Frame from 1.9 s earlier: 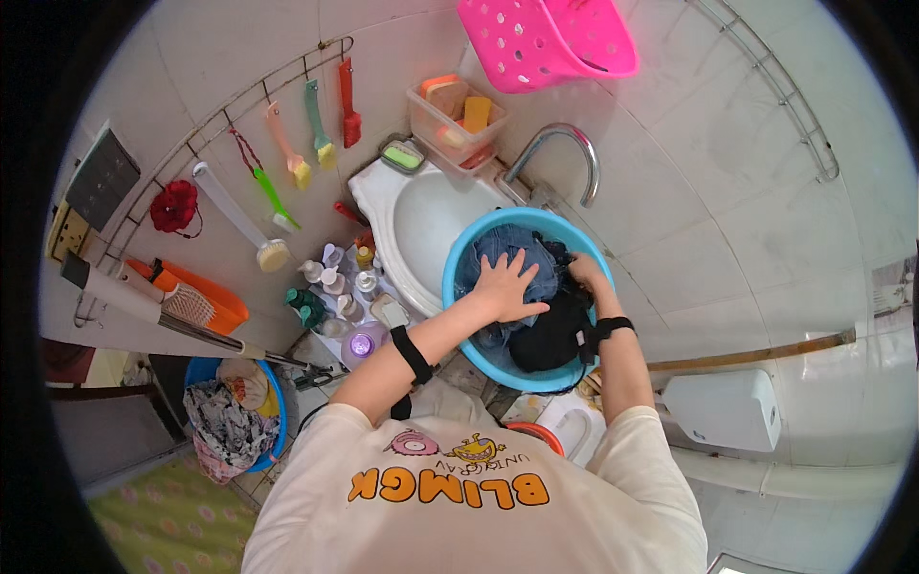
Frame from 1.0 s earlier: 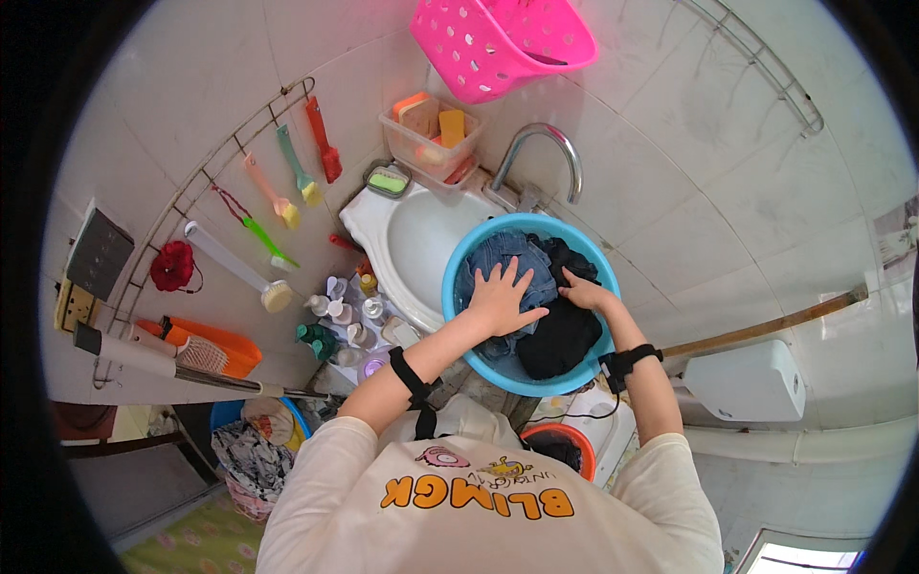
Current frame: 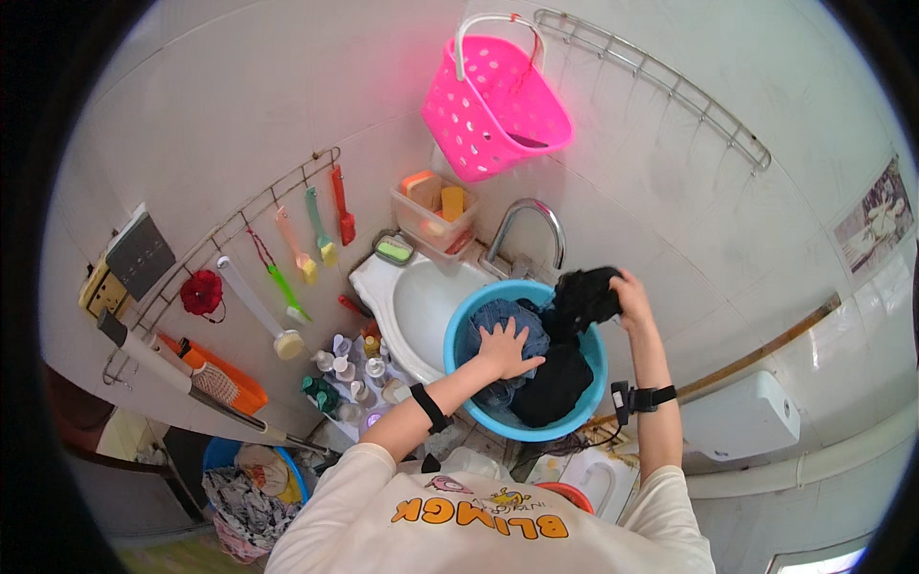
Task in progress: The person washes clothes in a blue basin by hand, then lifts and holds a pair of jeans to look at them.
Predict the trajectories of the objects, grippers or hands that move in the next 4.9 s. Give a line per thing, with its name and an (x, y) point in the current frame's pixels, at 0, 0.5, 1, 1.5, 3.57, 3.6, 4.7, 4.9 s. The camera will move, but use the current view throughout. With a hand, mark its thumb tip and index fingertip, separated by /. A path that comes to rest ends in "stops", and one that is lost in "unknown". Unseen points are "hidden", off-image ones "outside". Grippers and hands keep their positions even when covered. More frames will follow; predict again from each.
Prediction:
crumpled black garment: (583, 300) (554, 316) (540, 316) (546, 312) (581, 287) (582, 288) (544, 318) (540, 320)
right hand: (609, 282)/(603, 271) (562, 324)/(568, 303) (532, 344)/(548, 327) (560, 320)/(560, 300) (595, 278)/(602, 269) (598, 273)/(605, 263) (530, 347)/(539, 341) (540, 349)/(550, 343)

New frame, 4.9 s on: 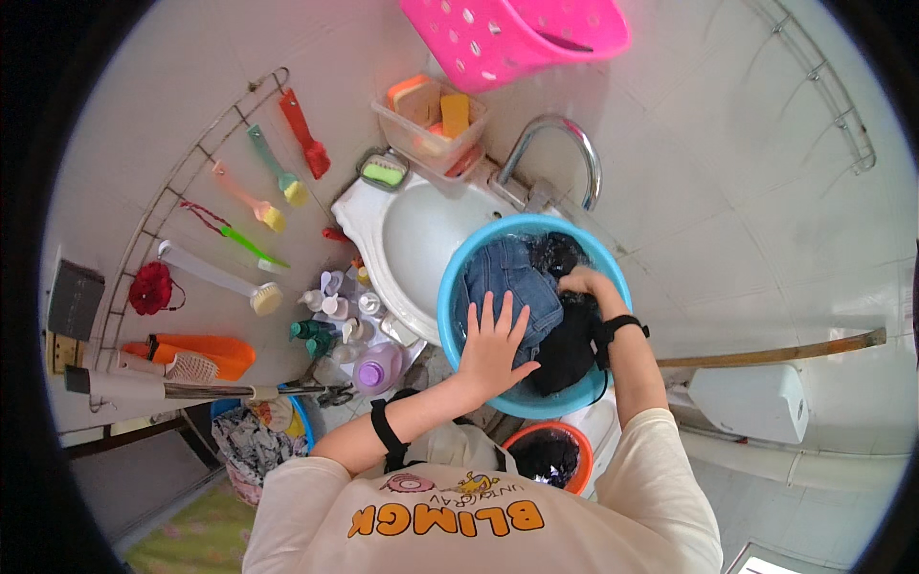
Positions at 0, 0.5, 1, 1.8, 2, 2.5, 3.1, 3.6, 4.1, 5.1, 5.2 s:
crumpled black garment: (560, 258) (611, 240) (587, 263) (557, 259) (552, 254) (569, 270) (596, 266) (577, 262) (565, 262) (575, 268) (567, 261)
left hand: (536, 364)/(526, 308) (551, 341)/(537, 288) (548, 344)/(532, 290) (545, 353)/(532, 299) (546, 352)/(532, 298) (549, 349)/(535, 294) (547, 347)/(532, 292) (544, 348)/(530, 295) (546, 352)/(532, 298) (554, 342)/(540, 288) (549, 344)/(534, 290)
right hand: (557, 294)/(569, 284) (633, 251)/(636, 237) (596, 286)/(630, 245) (550, 294)/(561, 263) (561, 282)/(563, 237) (562, 264)/(549, 247) (640, 258)/(647, 239) (574, 303)/(573, 273) (561, 296)/(555, 283) (610, 282)/(614, 254) (589, 294)/(596, 256)

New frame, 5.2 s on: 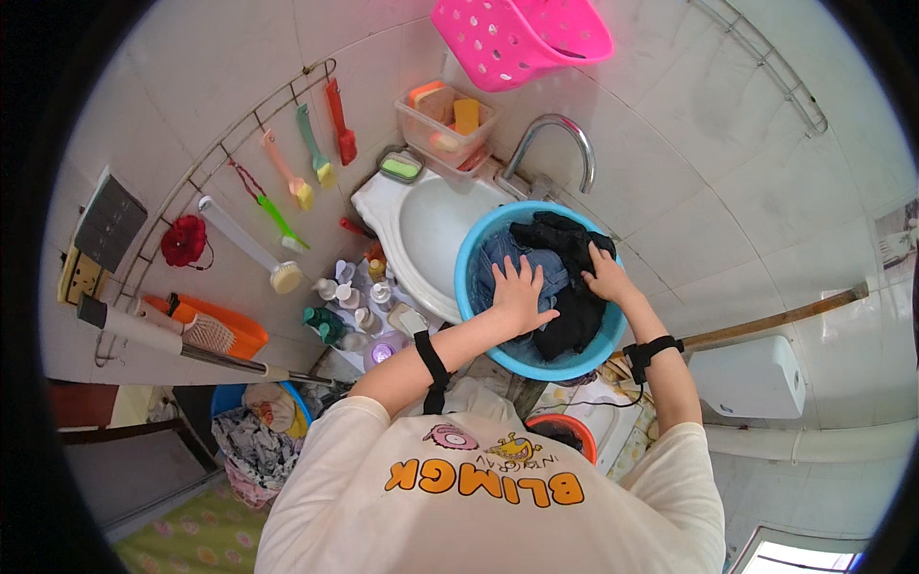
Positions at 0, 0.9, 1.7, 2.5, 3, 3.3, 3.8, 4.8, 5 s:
crumpled black garment: (566, 241) (547, 233) (574, 228) (574, 244) (556, 239) (563, 241) stops
left hand: (554, 314)/(538, 265) (548, 328)/(536, 276) (546, 326)/(537, 272) (542, 330)/(533, 276) (547, 332)/(538, 277) (542, 342)/(532, 273) (527, 332)/(530, 271) (527, 314)/(533, 259) (519, 313)/(532, 260)
right hand: (587, 272)/(591, 238) (562, 261)/(562, 255) (593, 214)/(593, 198) (564, 279)/(564, 248) (560, 271)/(559, 242) (561, 277)/(569, 242) (562, 326)/(574, 287) (593, 334)/(605, 286) (565, 351)/(585, 302)

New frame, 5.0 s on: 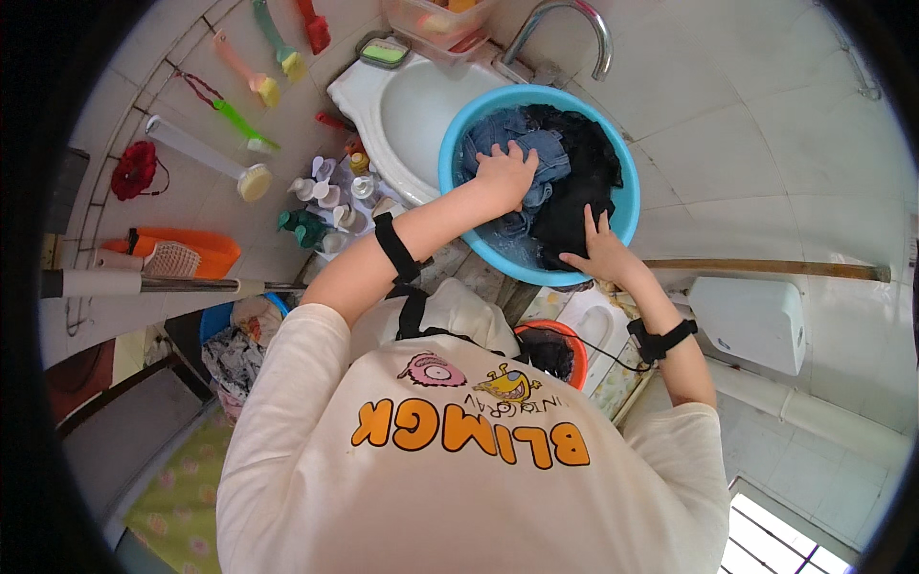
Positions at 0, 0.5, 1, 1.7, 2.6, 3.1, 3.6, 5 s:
smooth black garment: (573, 215) (575, 203) (578, 221) (572, 208) (572, 208) (580, 201) (593, 206) (579, 200)
right hand: (563, 256)/(588, 203) (550, 251)/(568, 230) (613, 203)/(614, 183) (567, 233)/(590, 220) (549, 240)/(583, 201) (539, 255)/(558, 200) (632, 195)/(626, 173) (550, 261)/(555, 188)

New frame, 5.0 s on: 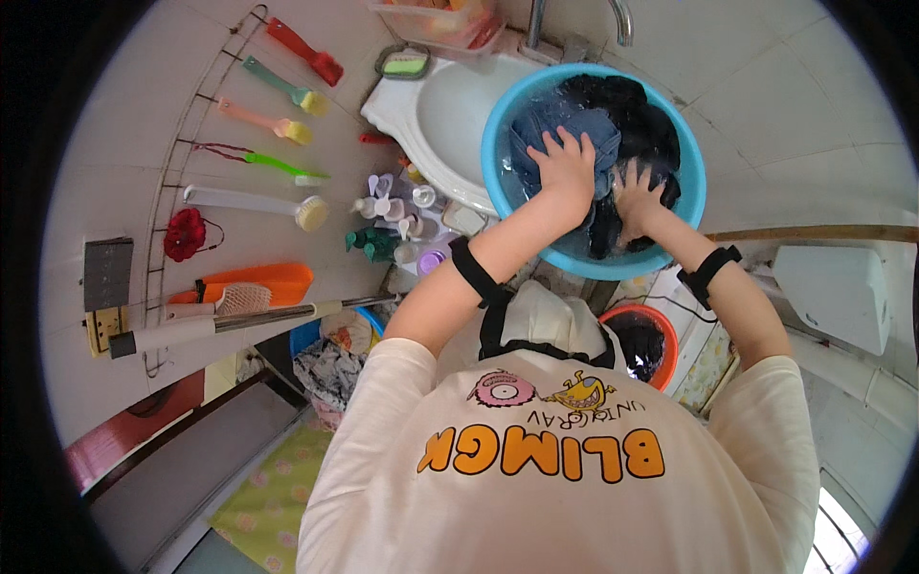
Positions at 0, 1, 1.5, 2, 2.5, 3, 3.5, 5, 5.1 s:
blue denim jeans: (563, 146) (563, 156) (562, 150) (567, 147) (563, 149) (565, 152) (566, 142) (597, 108) (598, 107)
smooth black garment: (640, 179) (656, 194) (646, 167) (651, 156) (640, 198) (645, 186) (651, 162) (749, 364) (749, 364)
left hand: (580, 194)/(581, 133) (578, 207)/(581, 142) (578, 210)/(579, 140) (582, 206)/(581, 138) (578, 210)/(576, 139) (577, 208)/(579, 139) (590, 201)/(586, 133) (560, 94)/(588, 59) (561, 87)/(589, 52)
right hand: (623, 247)/(616, 168) (680, 172)/(680, 135) (613, 248)/(649, 177) (638, 193)/(650, 170) (667, 190)/(660, 166) (644, 217)/(645, 212) (641, 210)/(643, 202) (648, 100)/(636, 73) (656, 92)/(641, 65)

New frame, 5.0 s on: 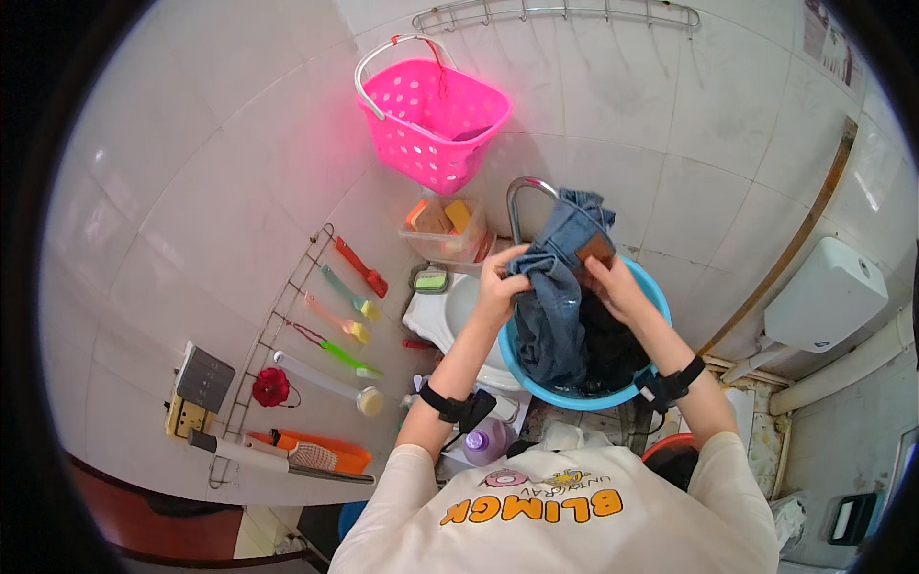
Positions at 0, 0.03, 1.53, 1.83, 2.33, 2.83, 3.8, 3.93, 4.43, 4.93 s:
blue denim jeans: (556, 287) (555, 286) (582, 327) (576, 326) (575, 299) (585, 335) (592, 336) (590, 311) (542, 216) (576, 280)
left hand: (529, 286)/(540, 258) (528, 282)/(539, 253) (583, 280)/(579, 284) (572, 285)/(565, 294) (563, 230)/(553, 234) (573, 306)/(585, 290) (560, 312)/(551, 295) (550, 262)/(540, 246) (430, 142)/(425, 134) (479, 213)/(480, 218)
right hand: (583, 268)/(577, 252) (584, 261)/(577, 245) (615, 299)/(613, 292) (610, 287)/(610, 288) (625, 231)/(619, 226) (611, 311)/(622, 271) (665, 302)/(663, 305) (681, 262)/(671, 268) (693, 90)/(669, 93) (672, 210)/(668, 207)

